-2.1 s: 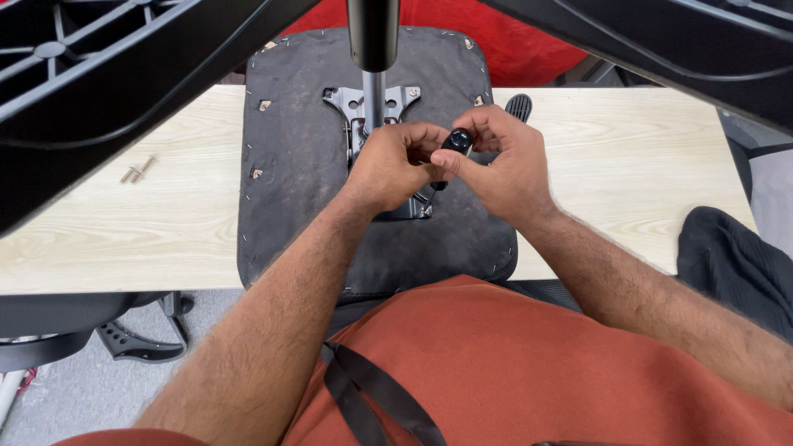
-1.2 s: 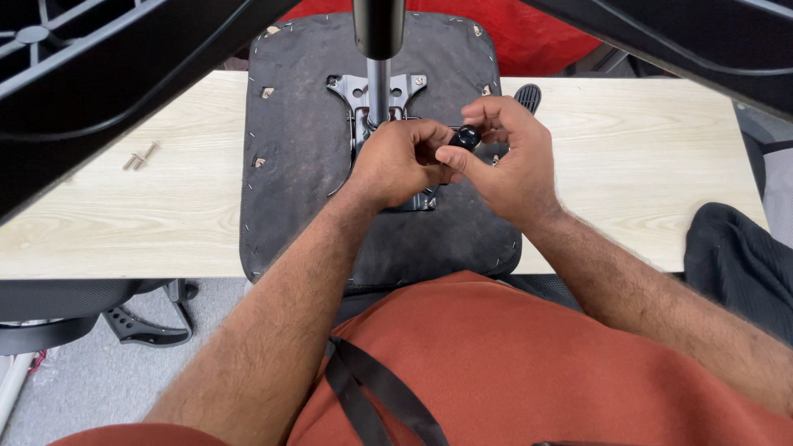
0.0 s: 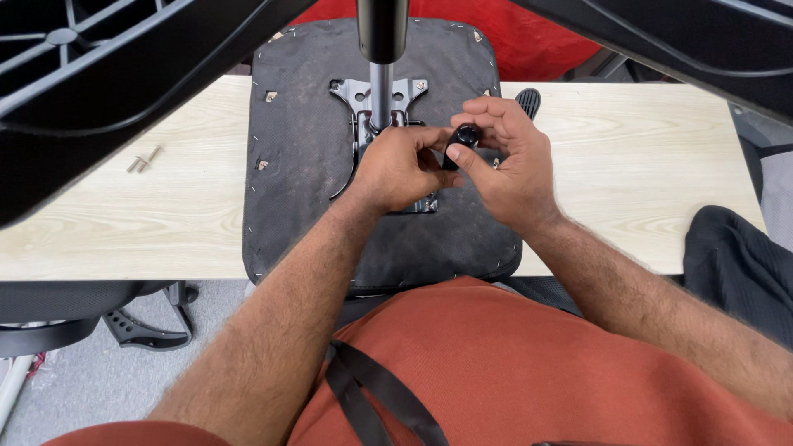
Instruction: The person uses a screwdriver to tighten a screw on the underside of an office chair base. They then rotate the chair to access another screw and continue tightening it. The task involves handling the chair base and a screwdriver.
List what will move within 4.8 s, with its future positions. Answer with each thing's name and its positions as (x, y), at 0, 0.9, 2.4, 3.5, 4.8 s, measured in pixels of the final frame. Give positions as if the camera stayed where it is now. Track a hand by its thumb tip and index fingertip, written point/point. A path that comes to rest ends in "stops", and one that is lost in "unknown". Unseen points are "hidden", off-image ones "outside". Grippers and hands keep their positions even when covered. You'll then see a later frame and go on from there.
right hand: (455, 149)/(467, 111) (463, 155)/(471, 100) (454, 154)/(465, 127) (458, 153)/(458, 118) (449, 150)/(466, 123)

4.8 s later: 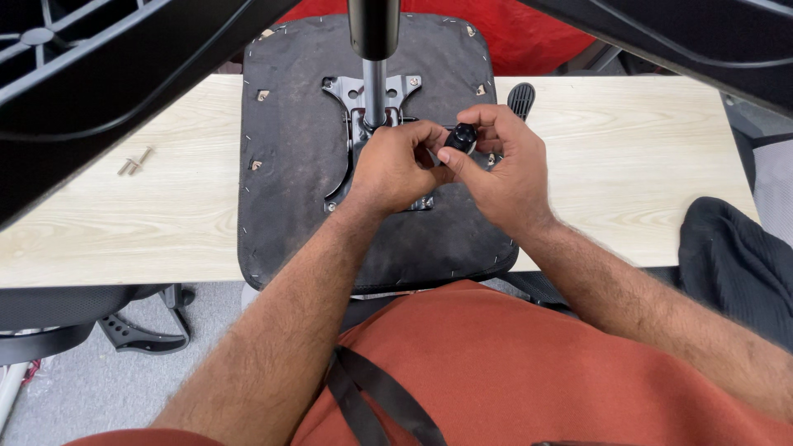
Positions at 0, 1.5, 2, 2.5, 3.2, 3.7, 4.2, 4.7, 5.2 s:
left hand: (457, 172)/(445, 148) (449, 170)/(452, 142) (458, 172)/(456, 138) (456, 170)/(453, 145) (458, 173)/(460, 143) (453, 171)/(451, 148) (449, 174)/(454, 137) (444, 166)/(455, 104) (448, 142)/(457, 121)
right hand: (444, 151)/(460, 123) (445, 156)/(454, 117) (454, 151)/(460, 108) (443, 155)/(463, 110) (455, 150)/(454, 116) (443, 155)/(465, 114) (445, 155)/(454, 108) (439, 155)/(457, 119) (434, 170)/(448, 128)

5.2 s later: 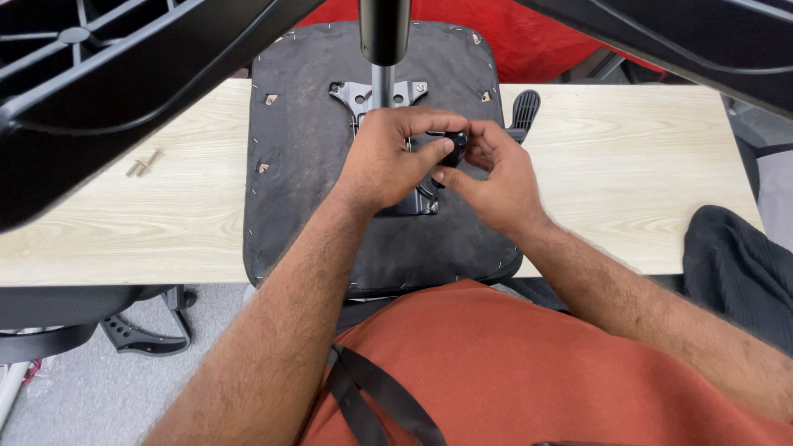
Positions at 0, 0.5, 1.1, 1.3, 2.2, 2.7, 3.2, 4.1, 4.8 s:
left hand: (451, 144)/(460, 124) (459, 148)/(458, 106) (458, 148)/(458, 125) (465, 152)/(458, 122) (468, 158)/(460, 114) (459, 148)/(462, 121) (468, 157)/(461, 111) (464, 150)/(469, 110) (470, 154)/(461, 107)
right hand: (436, 173)/(451, 130) (443, 166)/(449, 138) (434, 173)/(452, 132) (437, 168)/(450, 137) (440, 169)/(453, 140) (439, 173)/(449, 129) (442, 170)/(450, 139) (441, 168)/(444, 145) (441, 168)/(449, 140)

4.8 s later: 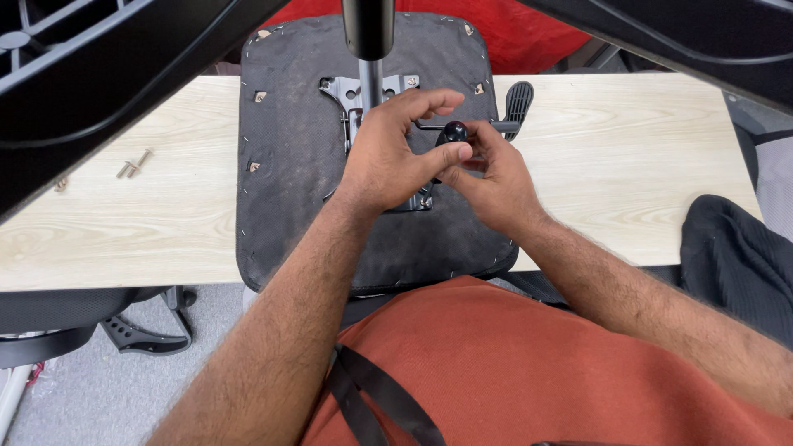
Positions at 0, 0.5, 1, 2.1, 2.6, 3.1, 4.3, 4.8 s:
left hand: (467, 151)/(458, 102) (458, 144)/(459, 115) (464, 148)/(457, 101) (462, 152)/(466, 119) (457, 149)/(458, 126) (459, 151)/(461, 109) (454, 151)/(463, 115) (456, 150)/(462, 124)

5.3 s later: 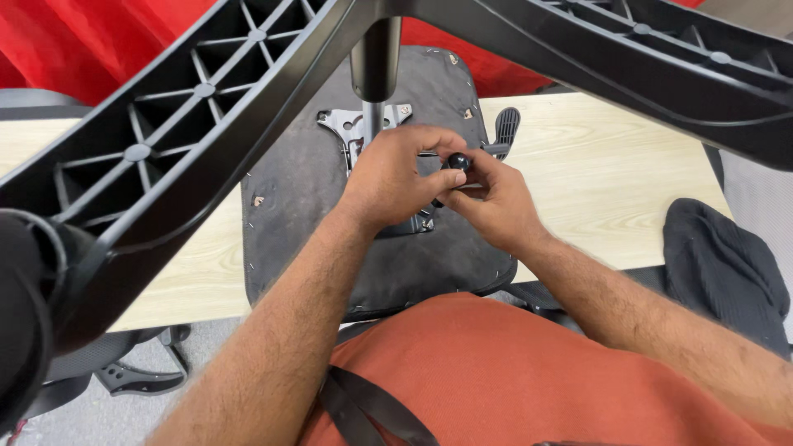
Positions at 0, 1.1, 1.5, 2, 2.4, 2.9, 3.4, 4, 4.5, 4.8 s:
black-handled screwdriver: (457, 165) (451, 165) (448, 162) (453, 167) (448, 166) (450, 167) (450, 174) (447, 179) (449, 175) (448, 172)
black star-shaped wheeled chair base: (254, 111) (254, 111) (254, 111) (254, 111) (254, 111) (254, 111) (254, 111) (231, 47) (216, 48) (198, 75)
left hand: (459, 175)/(459, 147) (457, 152)/(459, 125) (458, 162)/(453, 142) (456, 160)/(456, 126) (448, 163)/(457, 144) (456, 173)/(454, 153) (419, 120)/(411, 92) (275, 48)/(348, 62) (317, 75)/(349, 76) (437, 162)/(443, 122)

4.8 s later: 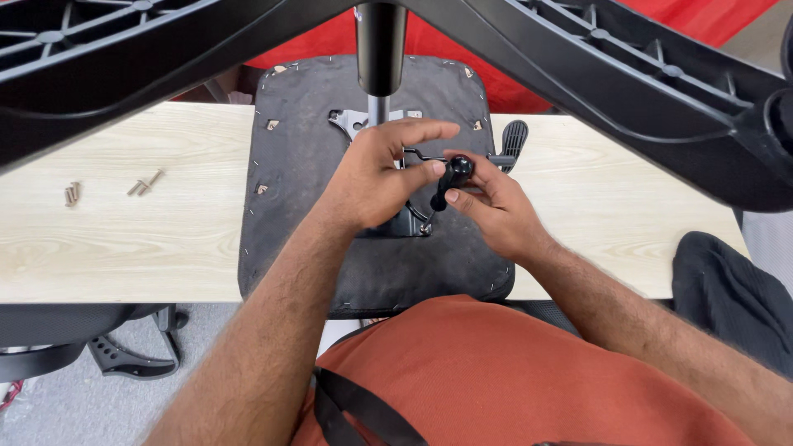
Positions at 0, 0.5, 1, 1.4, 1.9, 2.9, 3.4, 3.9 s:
left hand: (440, 166)/(450, 127) (453, 180)/(463, 161) (459, 190)/(454, 163) (467, 186)/(482, 163) (476, 195)/(477, 167) (469, 187)/(472, 146) (463, 179)/(470, 157) (464, 183)/(467, 145)
right hand: (450, 195)/(446, 159) (447, 205)/(453, 147) (444, 201)/(456, 173) (450, 201)/(446, 174) (446, 204)/(449, 174) (450, 193)/(456, 169) (444, 201)/(455, 162) (448, 196)/(457, 170)

